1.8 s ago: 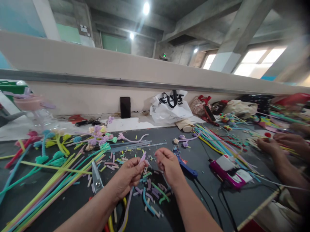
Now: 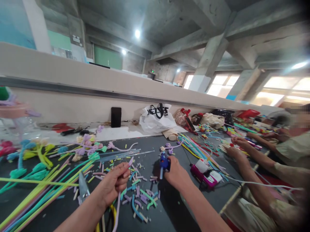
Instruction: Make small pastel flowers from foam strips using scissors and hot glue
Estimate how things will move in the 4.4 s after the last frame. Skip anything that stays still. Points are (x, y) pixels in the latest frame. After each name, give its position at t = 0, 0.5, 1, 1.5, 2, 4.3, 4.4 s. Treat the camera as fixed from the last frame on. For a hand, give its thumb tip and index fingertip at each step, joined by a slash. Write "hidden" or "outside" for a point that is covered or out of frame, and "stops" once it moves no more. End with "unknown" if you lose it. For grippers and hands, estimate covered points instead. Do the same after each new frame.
blue hot glue gun: (164, 162) (145, 183) (145, 187) (145, 187) (147, 185) (166, 165) (166, 165)
right hand: (168, 172)/(167, 160) (145, 193)/(142, 185) (143, 192)/(142, 188) (143, 192)/(142, 189) (144, 189)/(144, 188) unknown

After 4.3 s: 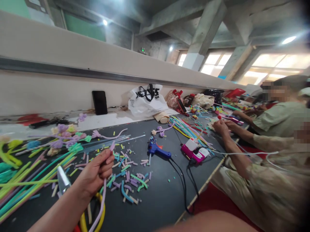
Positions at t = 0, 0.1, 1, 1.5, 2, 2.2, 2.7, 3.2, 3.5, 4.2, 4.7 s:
lilac foam flower stem: (105, 185) (105, 184) (107, 179) (106, 179) (106, 178) (106, 179) (106, 181) (107, 182) stops
left hand: (110, 151)/(109, 157) (111, 151)/(109, 156) (115, 152)/(112, 158) (115, 151)/(112, 157) (116, 152)/(114, 157) (118, 152)/(116, 157) (120, 154)/(117, 161) (121, 156)/(118, 162) (121, 157)/(119, 162) (126, 157)/(119, 163) (125, 157)/(119, 165)

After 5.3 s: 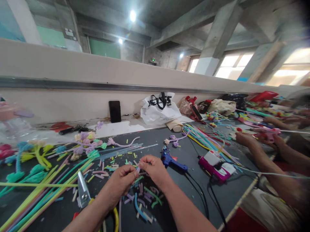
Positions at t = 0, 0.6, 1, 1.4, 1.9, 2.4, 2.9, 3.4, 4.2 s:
lilac foam flower stem: (121, 200) (121, 199) (124, 199) (122, 199) (125, 201) (125, 212) (123, 196) (132, 169) (141, 173)
left hand: (140, 171)/(133, 180) (139, 171)/(133, 180) (140, 168)/(136, 177) (139, 168)/(134, 177) (137, 167)/(138, 176) (135, 175)/(137, 181) (136, 164)/(139, 173) (139, 169)/(138, 175) (127, 187)/(130, 177)
right hand: (140, 165)/(140, 167) (139, 166)/(140, 170) (141, 162)/(141, 165) (139, 164)/(138, 168) (141, 160)/(139, 162) (137, 163)/(137, 170) (140, 161)/(139, 165) (141, 166)/(139, 165) (150, 156)/(151, 155)

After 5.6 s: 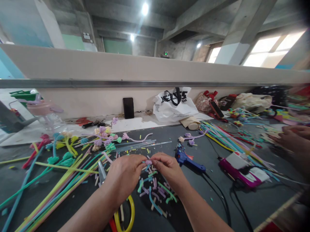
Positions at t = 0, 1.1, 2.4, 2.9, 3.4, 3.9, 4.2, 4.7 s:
lilac foam flower stem: (147, 163) (143, 187) (127, 192) (128, 191) (128, 194) (128, 192) (126, 191) (129, 194)
left hand: (146, 162)/(149, 164) (155, 168)/(154, 175) (152, 165)/(149, 170) (150, 167)/(149, 169) (150, 170)/(149, 171) (149, 167)/(147, 170) (148, 167)/(147, 170) (147, 163)/(146, 164)
right hand: (152, 161)/(149, 164) (160, 166)/(156, 164) (152, 158)/(154, 163) (153, 157)/(157, 164) (156, 152)/(157, 158) (192, 155)/(184, 146) (195, 170)/(189, 156) (185, 167)/(185, 162)

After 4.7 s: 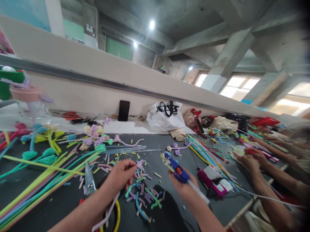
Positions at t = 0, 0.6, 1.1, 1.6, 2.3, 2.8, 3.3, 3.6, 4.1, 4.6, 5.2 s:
lilac foam flower stem: (116, 197) (118, 204) (117, 204) (114, 194) (112, 187) (111, 187) (117, 198) (118, 198) (117, 192) (116, 190) (116, 195)
blue hot glue gun: (176, 169) (154, 189) (157, 191) (158, 189) (153, 190) (151, 190) (156, 188) (163, 182) (170, 170) (173, 170) (173, 170)
left hand: (138, 167)/(136, 168) (138, 169)/(140, 171) (138, 169)/(139, 172) (138, 164)/(135, 174) (136, 166)/(134, 171) (135, 166)/(134, 171) (141, 166)/(137, 173) (140, 167)/(137, 173) (137, 162)/(133, 170) (134, 160)/(131, 167) (137, 162)/(134, 167)
right hand: (172, 174)/(172, 169) (154, 196)/(153, 195) (151, 196)/(155, 199) (153, 193)/(155, 193) (148, 195)/(151, 195) (149, 195)/(151, 195) (151, 193)/(154, 193) (159, 187)/(161, 185) (177, 181)/(173, 168) (142, 166)/(141, 166) (145, 162)/(144, 162)

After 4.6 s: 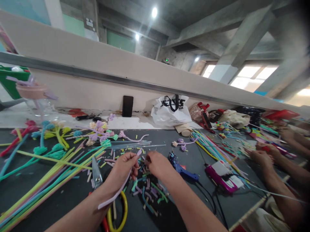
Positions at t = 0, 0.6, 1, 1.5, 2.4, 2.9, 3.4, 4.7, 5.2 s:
lilac foam flower stem: (123, 185) (123, 190) (124, 194) (124, 196) (126, 192) (127, 192) (123, 183) (116, 184) (117, 182)
left hand: (140, 156)/(137, 163) (143, 158)/(140, 163) (144, 163)/(143, 164) (144, 163)/(144, 167) (146, 163)/(143, 169) (145, 163)/(142, 169) (137, 155)/(135, 163) (135, 156)/(133, 161) (136, 155)/(133, 160)
right hand: (148, 162)/(147, 162) (151, 158)/(150, 158) (151, 159)/(149, 161) (151, 159)/(150, 161) (151, 160)/(148, 159) (150, 161)/(149, 161) (150, 161)/(146, 161) (149, 163)/(145, 163) (135, 212)/(134, 215)

